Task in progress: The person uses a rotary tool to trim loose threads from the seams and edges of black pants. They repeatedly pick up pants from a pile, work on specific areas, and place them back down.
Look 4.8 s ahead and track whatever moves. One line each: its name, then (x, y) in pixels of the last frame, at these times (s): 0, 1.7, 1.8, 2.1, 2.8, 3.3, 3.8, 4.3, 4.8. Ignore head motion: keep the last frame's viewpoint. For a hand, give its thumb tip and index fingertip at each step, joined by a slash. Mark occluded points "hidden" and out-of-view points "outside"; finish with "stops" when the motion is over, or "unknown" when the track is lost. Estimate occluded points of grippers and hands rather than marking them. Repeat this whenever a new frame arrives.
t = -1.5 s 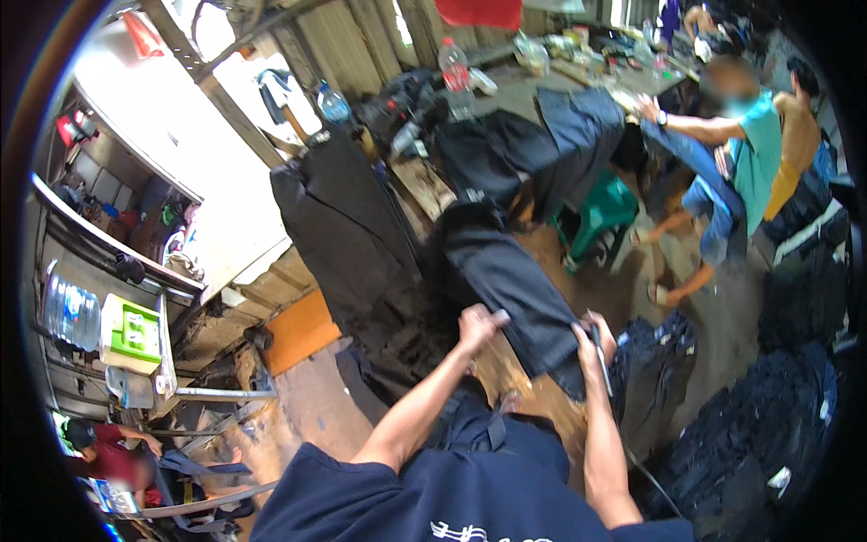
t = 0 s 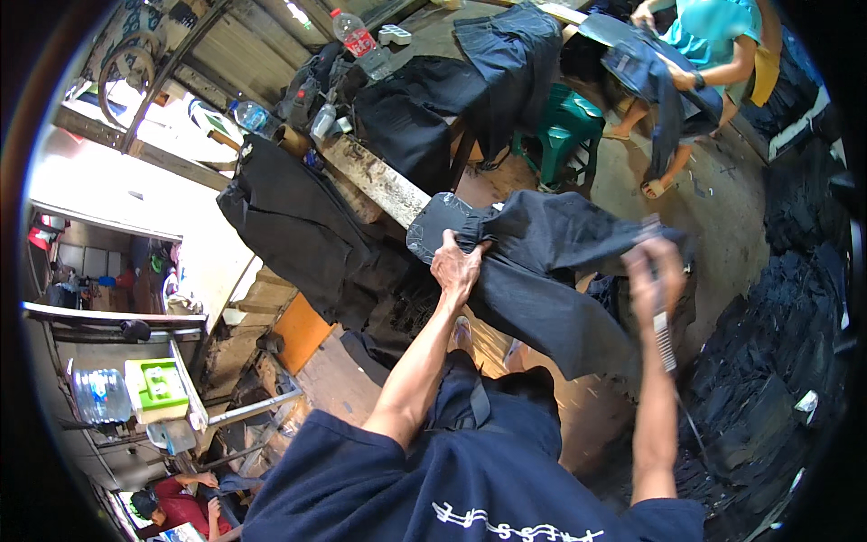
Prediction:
black rotary tool with flexible shaft: (656, 282) (445, 257) (444, 254) (442, 253) (440, 249) (441, 246) (444, 244) (446, 241) (448, 238)
black jeans with belt loops: (558, 278) (441, 230) (440, 228) (440, 229) (442, 228) (443, 226) (442, 224) stops
left hand: (494, 244)/(459, 238) (429, 253)/(407, 234) stops
right hand: (640, 257)/(648, 250) (437, 252)/(433, 240) (436, 251)/(432, 239) (433, 252)/(431, 240) (436, 248)/(431, 236) (436, 246)/(434, 233) (439, 243)/(438, 230) stops

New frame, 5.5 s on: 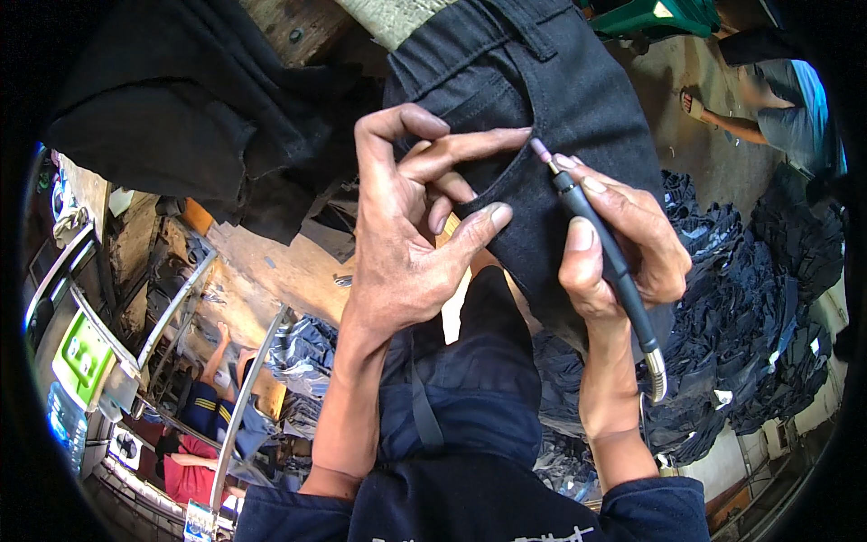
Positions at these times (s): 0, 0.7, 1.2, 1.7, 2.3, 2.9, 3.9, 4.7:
black rotary tool with flexible shaft: (607, 249) (602, 269) (592, 274) (635, 315) (636, 297) (662, 291) (602, 370) (613, 363)
black jeans with belt loops: (566, 152) (567, 170) (573, 187) (588, 204) (560, 161) (559, 183) (560, 219) (556, 222)
left hand: (513, 215)/(435, 128) (507, 206)/(439, 132) (393, 19)/outside (571, 101)/(563, 25) (524, 93)/(527, 17) (583, 298)/(551, 252) (558, 299)/(531, 264) (557, 303)/(529, 264)
right hand: (580, 215)/(592, 180) (569, 230)/(569, 197) (552, 253)/(576, 234) (597, 298)/(630, 275) (600, 266)/(624, 251) (624, 257)/(648, 235) (587, 346)/(594, 331) (605, 340)/(614, 318)

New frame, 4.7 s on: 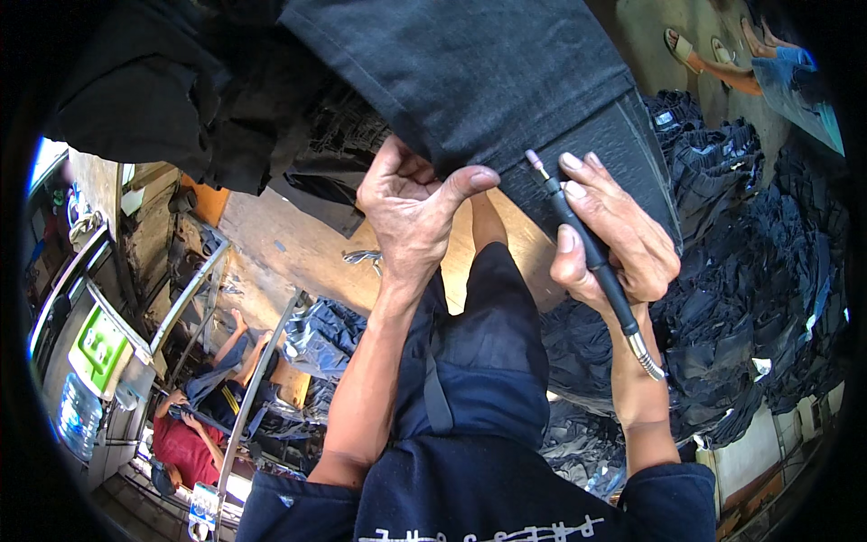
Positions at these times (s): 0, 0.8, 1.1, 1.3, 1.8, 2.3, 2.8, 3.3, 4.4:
black rotary tool with flexible shaft: (591, 253) (608, 241) (591, 252) (582, 255) (584, 256) (644, 227) (592, 248) (602, 243) (640, 217)
left hand: (490, 172)/(447, 132) (490, 173)/(445, 126) (490, 174)/(445, 127) (490, 173)/(448, 127) (488, 174)/(450, 139) (467, 165)/(445, 139) (462, 153)/(450, 133) (458, 160)/(445, 129) (459, 165)/(444, 128)
right hand: (572, 219)/(573, 178) (589, 207)/(599, 165) (572, 216)/(575, 178) (559, 224)/(561, 186) (560, 223)/(560, 188) (628, 191)/(637, 157) (566, 225)/(566, 186) (578, 213)/(577, 175) (621, 184)/(634, 147)

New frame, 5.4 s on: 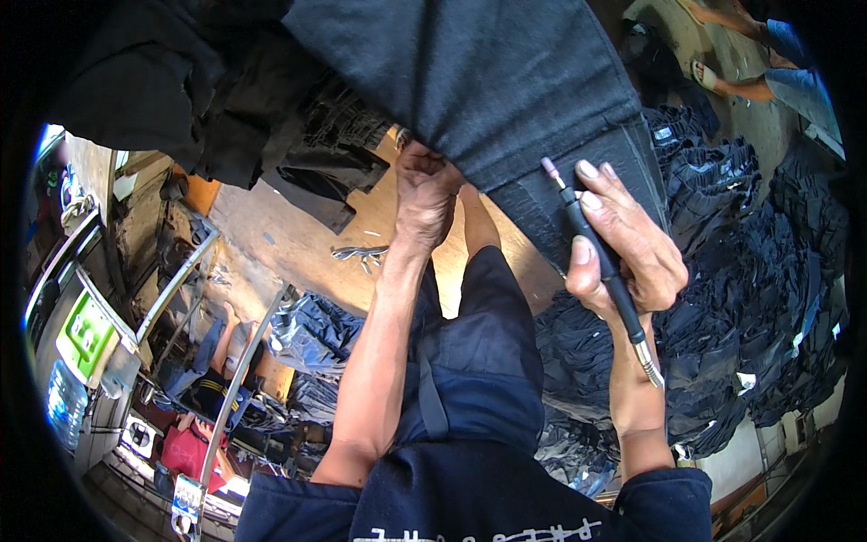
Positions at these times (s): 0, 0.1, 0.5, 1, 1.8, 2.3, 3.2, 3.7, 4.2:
black rotary tool with flexible shaft: (601, 262) (597, 264) (595, 265) (614, 253) (608, 259) (623, 264) (654, 298) (666, 394) (646, 399)
black jeans with belt loops: (463, 75) (463, 74) (463, 75) (463, 74) (474, 72) (477, 57) (493, 60) (544, 135) (581, 261)
left hand: (457, 172)/(444, 132) (457, 170)/(444, 131) (460, 172)/(446, 133) (461, 166)/(445, 129) (467, 169)/(458, 135) (466, 160)/(464, 143) outside outside (582, 275)/(568, 275)
right hand: (588, 230)/(589, 188) (577, 230)/(579, 190) (576, 233)/(575, 193) (600, 222)/(609, 177) (595, 223)/(599, 182) (613, 244)/(614, 197) (677, 252)/(693, 248) (689, 392)/(689, 379) (660, 384)/(673, 383)

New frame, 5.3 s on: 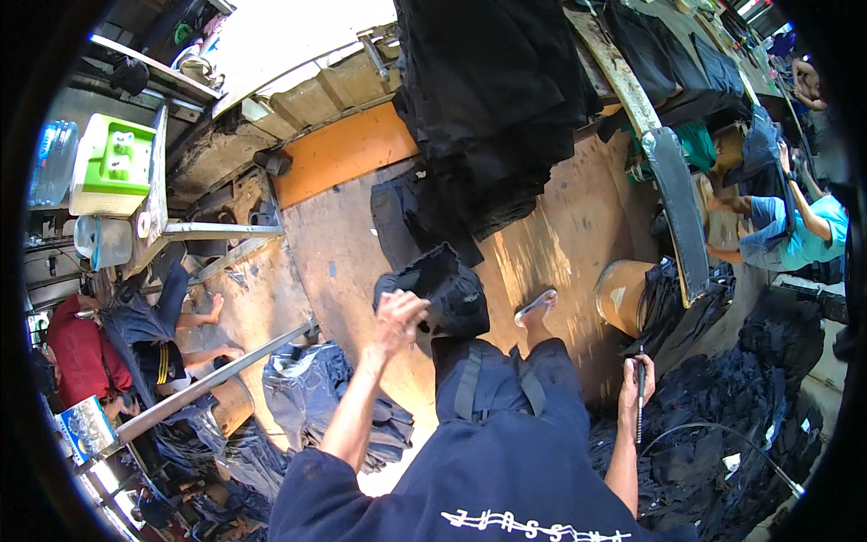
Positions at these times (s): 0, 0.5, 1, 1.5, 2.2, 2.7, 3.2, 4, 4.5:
black rotary tool with flexible shaft: (639, 388) (630, 400) (643, 391) (705, 298) (689, 353) (696, 230) (690, 227) (704, 217) (699, 216)
black jeans with belt loops: (436, 291) (418, 238) (418, 238) (418, 238) hidden hidden hidden hidden hidden
black pants with white emblem: (688, 306) (688, 306) (688, 306) (687, 312) (665, 337) (664, 227) (645, 218) (654, 216) (654, 211)
left hand: (424, 316)/(426, 307) (386, 257)/(373, 226) (454, 332)/(451, 313) (648, 294)/(654, 282) (692, 286)/(702, 299) (661, 141)/(683, 134) (647, 139)/(658, 112) (677, 186)/(678, 160) (677, 184)/(680, 158)
right hand: (630, 361)/(637, 358) (620, 370)/(625, 369) (652, 367)/(649, 366) (708, 279)/(717, 294) (683, 340)/(699, 340) (688, 218)/(701, 218) (675, 210)/(693, 206) (695, 204)/(700, 196) (689, 206)/(694, 195)

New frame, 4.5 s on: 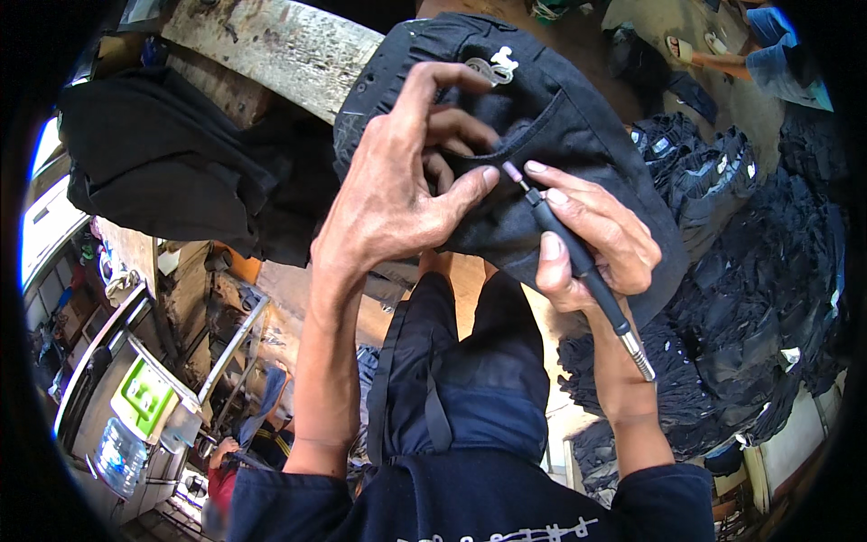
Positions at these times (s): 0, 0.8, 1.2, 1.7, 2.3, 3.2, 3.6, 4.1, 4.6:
black rotary tool with flexible shaft: (578, 262) (570, 253) (573, 250) (579, 245) (587, 239) (596, 228) (599, 221) (601, 214) (604, 211)
black pants with white emblem: (535, 156) (528, 160) (529, 159) (534, 164) (540, 160) (545, 159) (547, 151) (553, 137) (558, 136)
left hand: (496, 175)/(479, 84) (490, 175)/(460, 66) (490, 177)/(454, 65) (489, 179)/(441, 63) (485, 182)/(441, 65) (487, 184)/(450, 66) (487, 185)/(451, 71) (486, 185)/(467, 76) (470, 187)/(485, 83)
right hand: (553, 224)/(556, 195) (542, 217)/(545, 185) (549, 217)/(552, 183) (555, 213)/(560, 182) (563, 209)/(568, 174) (570, 194)/(579, 160) (571, 188)/(581, 159) (575, 185)/(585, 155) (580, 176)/(586, 146)

